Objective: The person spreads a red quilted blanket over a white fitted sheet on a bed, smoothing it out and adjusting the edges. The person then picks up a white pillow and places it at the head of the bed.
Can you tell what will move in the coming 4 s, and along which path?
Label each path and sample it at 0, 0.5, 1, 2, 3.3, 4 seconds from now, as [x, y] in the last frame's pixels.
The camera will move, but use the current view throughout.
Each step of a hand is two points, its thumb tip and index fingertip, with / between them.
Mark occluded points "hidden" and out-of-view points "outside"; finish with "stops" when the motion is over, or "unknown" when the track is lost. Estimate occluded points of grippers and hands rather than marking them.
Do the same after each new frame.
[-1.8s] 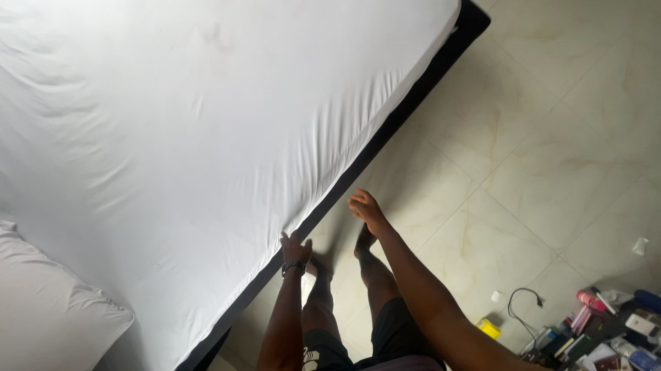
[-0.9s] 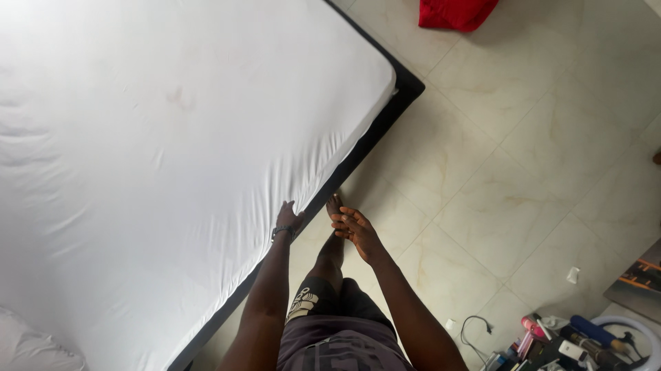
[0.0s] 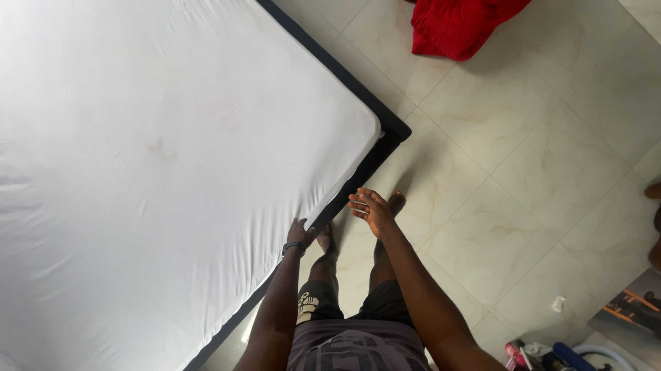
left hand: [316, 226]/[305, 215] [341, 203]/[327, 200] [361, 182]/[344, 184] [372, 173]/[359, 175] [388, 150]/[370, 127] [388, 149]/[369, 132]
right hand: [362, 195]/[358, 190] [397, 150]/[392, 149] [392, 147]/[389, 134] [373, 141]/[371, 132] [376, 144]/[375, 134] [379, 125]/[378, 116]

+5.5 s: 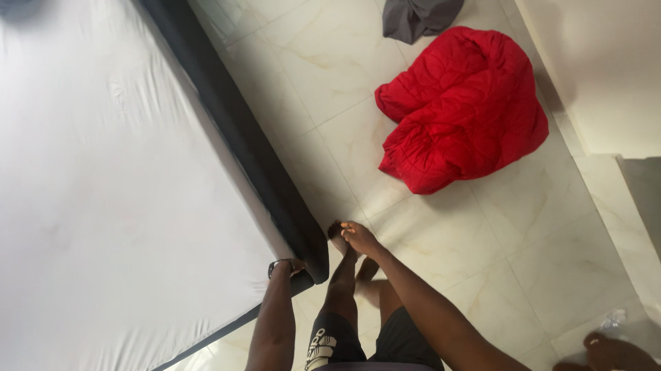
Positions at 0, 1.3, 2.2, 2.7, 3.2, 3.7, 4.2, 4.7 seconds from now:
red quilted blanket: [467, 108] [467, 108] [468, 106] [465, 110] [429, 147] [372, 189] [300, 234] [251, 322]
left hand: [308, 262]/[294, 261] [389, 190]/[384, 190] [395, 195]/[386, 189] [475, 217]/[450, 156] [488, 260]/[465, 221] outside unknown
right hand: [343, 233]/[343, 226] [414, 126]/[411, 113] [434, 162]/[441, 161] [481, 190]/[499, 185] [566, 277]/[600, 255] [523, 370]/[456, 306] [401, 257]/[355, 206] [364, 167]/[365, 155]

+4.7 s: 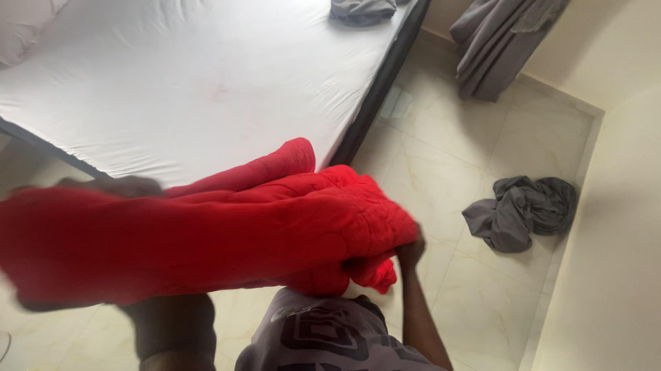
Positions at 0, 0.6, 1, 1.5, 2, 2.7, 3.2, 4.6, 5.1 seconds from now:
red quilted blanket: [238, 232] [330, 244] [370, 227] [416, 115] [415, 6] [316, 9] [316, 50] [320, 68] [320, 67]
gray cloth: [362, 10] [362, 10] [362, 10] [362, 10] [362, 10] [362, 10] [362, 10] outside [374, 1]
left hand: [209, 207]/[217, 194] [300, 259]/[303, 252] [369, 308]/[371, 304] [298, 205]/[290, 200] [174, 90]/[157, 89] outside outside [343, 38]/[323, 25] [344, 34]/[325, 20]
right hand: [398, 226]/[404, 223] [549, 156]/[562, 152] [615, 88]/[627, 79] outside outside outside [339, 11]/outside outside outside/[377, 1]

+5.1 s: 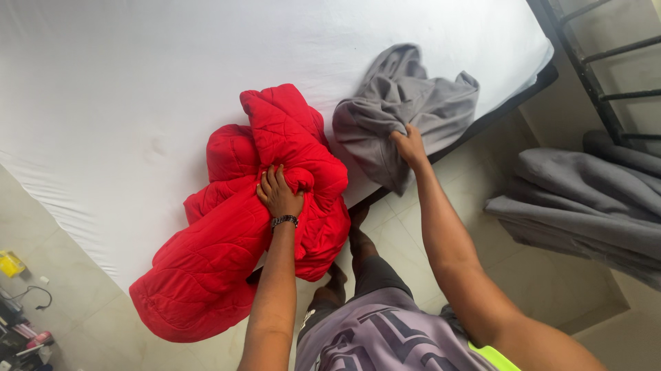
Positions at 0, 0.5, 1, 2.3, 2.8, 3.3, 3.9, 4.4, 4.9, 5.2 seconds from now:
gray cloth: [401, 115] [373, 183] [368, 223] [403, 320] [423, 362] outside [436, 338] stops
left hand: [302, 191]/[280, 166] [323, 217]/[298, 192] [359, 255]/[369, 248] outside outside outside outside outside [392, 370]/[397, 357] [347, 318]/[352, 302]
right hand: [392, 135]/[395, 133] [405, 211]/[401, 203] [393, 281]/[387, 273] outside outside outside outside outside outside [397, 357]/[391, 350]

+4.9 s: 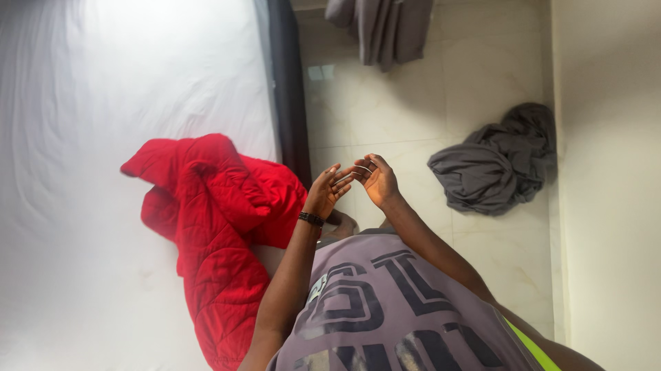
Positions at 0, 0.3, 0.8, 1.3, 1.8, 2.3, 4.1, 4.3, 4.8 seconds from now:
red quilted blanket: [212, 227] [212, 227] [212, 227] [212, 227] [205, 229] [148, 243] [165, 234] [164, 209] [176, 190]
left hand: [331, 169]/[339, 165] [282, 184]/[282, 176] [220, 243]/[186, 244] [217, 219]/[164, 231] [173, 255]/[160, 261] outside outside outside [98, 302]/[86, 316]
right hand: [374, 156]/[368, 158] [320, 158]/[315, 161] [248, 161]/[249, 164] [220, 151]/[227, 131] [185, 141]/[189, 148] [96, 69]/[84, 77] outside outside [120, 78]/[104, 62]

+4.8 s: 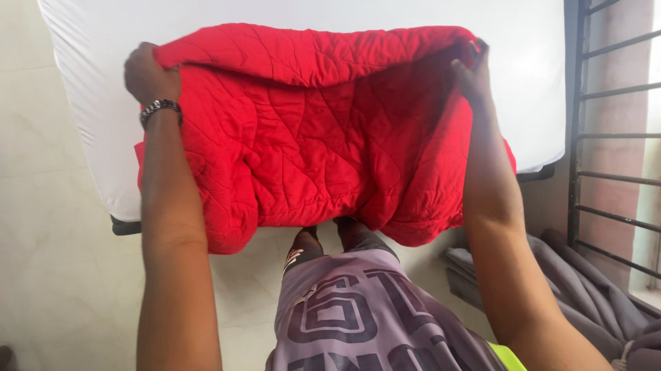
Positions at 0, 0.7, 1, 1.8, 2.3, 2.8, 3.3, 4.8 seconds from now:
red quilted blanket: [322, 129] [340, 135] [342, 137] [354, 152] [402, 132] [411, 117] stops
left hand: [178, 64]/[158, 57] [296, 156]/[289, 138] [315, 190]/[310, 176] [305, 194]/[304, 182] [350, 199]/[347, 188] [395, 194]/[389, 185] [439, 175]/[435, 165] [394, 198]/[386, 189]
right hand: [455, 60]/[475, 38] [407, 185]/[454, 173] [403, 201]/[441, 197] [551, 216]/[573, 214] outside [612, 52]/[627, 48] [510, 168]/[549, 190] [553, 91]/[577, 66]

